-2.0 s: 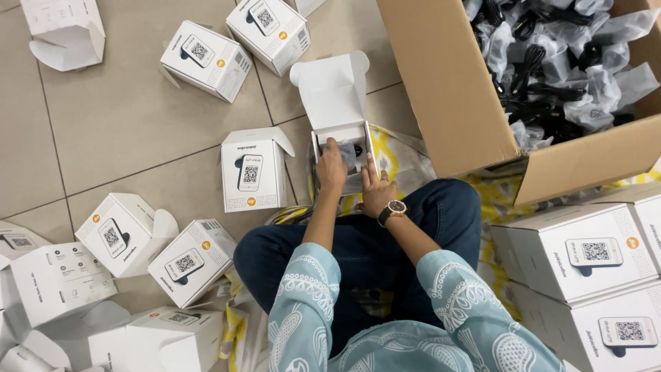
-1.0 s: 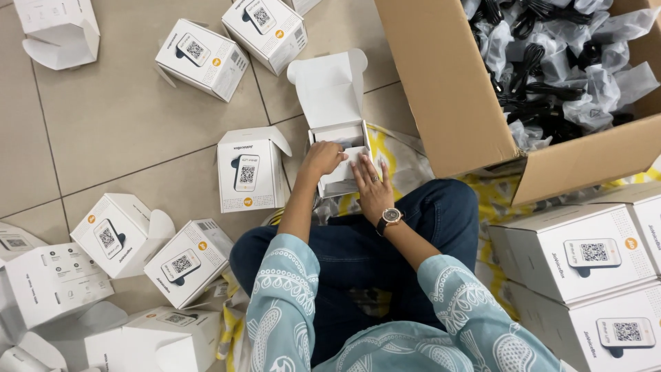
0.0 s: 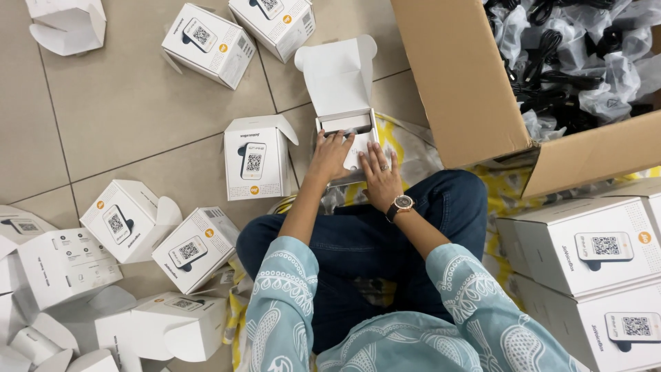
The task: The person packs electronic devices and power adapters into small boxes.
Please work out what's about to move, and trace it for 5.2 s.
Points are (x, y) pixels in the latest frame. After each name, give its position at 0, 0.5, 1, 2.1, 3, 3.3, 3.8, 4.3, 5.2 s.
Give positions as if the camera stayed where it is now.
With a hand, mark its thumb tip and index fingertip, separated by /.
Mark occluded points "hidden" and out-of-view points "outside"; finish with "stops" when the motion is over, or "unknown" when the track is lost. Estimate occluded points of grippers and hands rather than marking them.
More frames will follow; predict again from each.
left hand: (347, 171)/(351, 133) (351, 164)/(355, 137) (348, 162)/(353, 136) (348, 168)/(346, 124) (347, 153)/(345, 119) (344, 143)/(343, 113) (348, 140)/(345, 114) (345, 142)/(347, 111) (362, 155)/(356, 114)
right hand: (364, 191)/(362, 152) (366, 183)/(364, 149) (367, 179)/(388, 151) (367, 179)/(379, 155) (363, 182)/(387, 144) (365, 183)/(385, 144) (365, 181)/(382, 143) (368, 183)/(374, 147) (367, 184)/(376, 146)

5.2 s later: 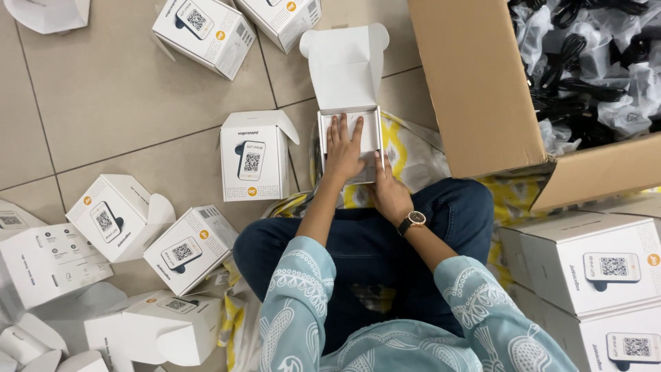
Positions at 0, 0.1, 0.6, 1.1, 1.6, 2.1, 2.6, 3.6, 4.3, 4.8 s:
white product box with hinged lid: (348, 138) (350, 138) (348, 143) (354, 153) (357, 154) (349, 158) (348, 158) (353, 156) (355, 151) (355, 148)
left hand: (364, 160)/(360, 118) (361, 136)/(353, 119) (340, 119)/(315, 99) (344, 172)/(330, 155) (343, 178)/(332, 166) (346, 210)/(342, 205) (339, 178)/(317, 164) (361, 197)/(329, 173) (360, 199)/(327, 166) (354, 194)/(329, 181)
right hand: (369, 191)/(380, 153) (370, 190)/(381, 152) (372, 190)/(381, 155) (372, 180)/(394, 155) (385, 156)/(385, 155) (364, 230)/(371, 201) (371, 161)/(380, 143) (370, 179)/(381, 169) (369, 181)/(390, 169) (367, 182)/(383, 178)

